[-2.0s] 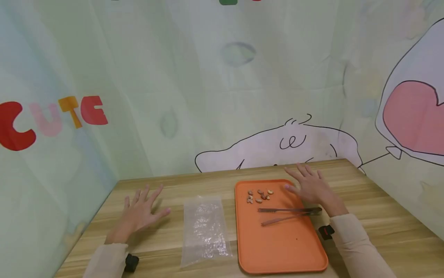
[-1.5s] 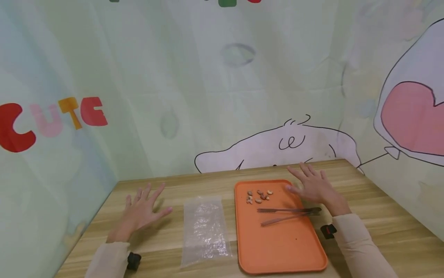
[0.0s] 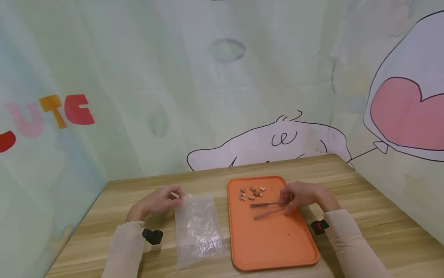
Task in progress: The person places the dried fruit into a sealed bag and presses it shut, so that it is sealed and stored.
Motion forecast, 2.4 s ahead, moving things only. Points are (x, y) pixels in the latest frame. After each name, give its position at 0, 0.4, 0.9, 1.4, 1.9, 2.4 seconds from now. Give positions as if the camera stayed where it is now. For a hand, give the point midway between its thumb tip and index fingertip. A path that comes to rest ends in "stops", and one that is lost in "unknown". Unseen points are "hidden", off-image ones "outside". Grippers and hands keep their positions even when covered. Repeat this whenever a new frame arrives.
clear zip bag: (198, 229) (196, 216) (192, 205) (193, 200) stops
metal tongs: (280, 207) (276, 189) (263, 179) (267, 181) (264, 183) (251, 163)
brown nut: (243, 189) (243, 189) (243, 189) (243, 189) (241, 189) (224, 164)
left hand: (176, 199) (173, 187) (169, 180) (170, 179) (171, 180) (172, 183)
right hand: (274, 207) (269, 191) (255, 180) (258, 182) (258, 182) (251, 166)

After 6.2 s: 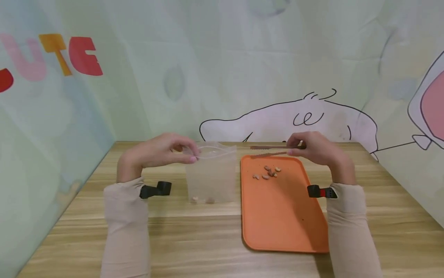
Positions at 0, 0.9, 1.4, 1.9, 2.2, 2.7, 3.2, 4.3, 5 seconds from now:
metal tongs: (277, 150) (279, 167) (274, 147) (260, 138) (252, 139) (276, 132) (285, 153) (285, 148) (255, 139)
curved cashew: (256, 177) (256, 175) (244, 151) (224, 141) (216, 142) (210, 172) (203, 201) stops
brown nut: (267, 168) (267, 168) (267, 168) (267, 168) (267, 168) (267, 168) (267, 168) (261, 149) (223, 141)
right hand: (277, 152) (279, 165) (277, 148) (264, 140) (256, 141) (278, 137) (285, 156) (286, 150) (260, 142)

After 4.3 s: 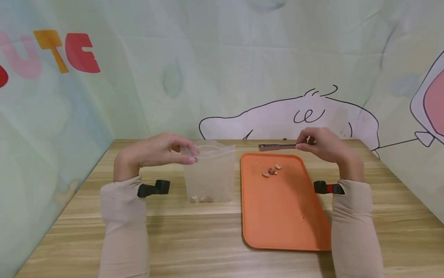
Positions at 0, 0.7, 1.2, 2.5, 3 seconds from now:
metal tongs: (286, 146) (255, 137) (269, 132) (281, 149) (251, 142)
brown nut: (262, 148) (223, 139) hidden hidden hidden
tan cashew: (266, 175) (266, 175) (266, 175) (253, 151) (216, 143)
right hand: (287, 148) (260, 140) (271, 137) (284, 149) (257, 143)

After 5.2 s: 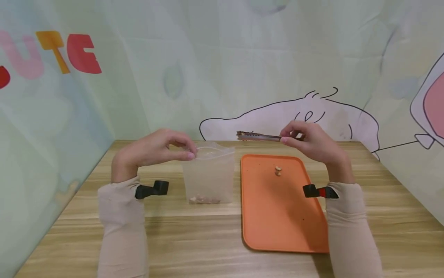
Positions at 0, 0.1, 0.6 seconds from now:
metal tongs: (268, 137) (261, 137) (259, 135)
reddish-brown dried fruit: (240, 134) (230, 133) hidden
right hand: (272, 141) (265, 141) (263, 140)

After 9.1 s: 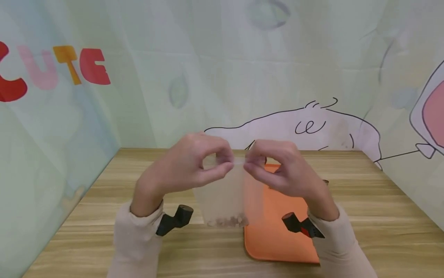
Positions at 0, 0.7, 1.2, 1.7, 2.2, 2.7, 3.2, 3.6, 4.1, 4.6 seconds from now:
clear zip bag: (229, 192) (234, 192) (233, 188) (236, 191) (240, 185) (240, 185) (242, 191) (243, 193) (233, 202) (223, 188)
left hand: (221, 165) (232, 166) (226, 161) (224, 159) (231, 158) (232, 162) (230, 164) (233, 173) (213, 171) (188, 163)
right hand: (240, 167) (238, 169) (243, 164) (245, 162) (248, 161) (242, 166) (244, 164) (240, 166) (242, 168) (252, 158)

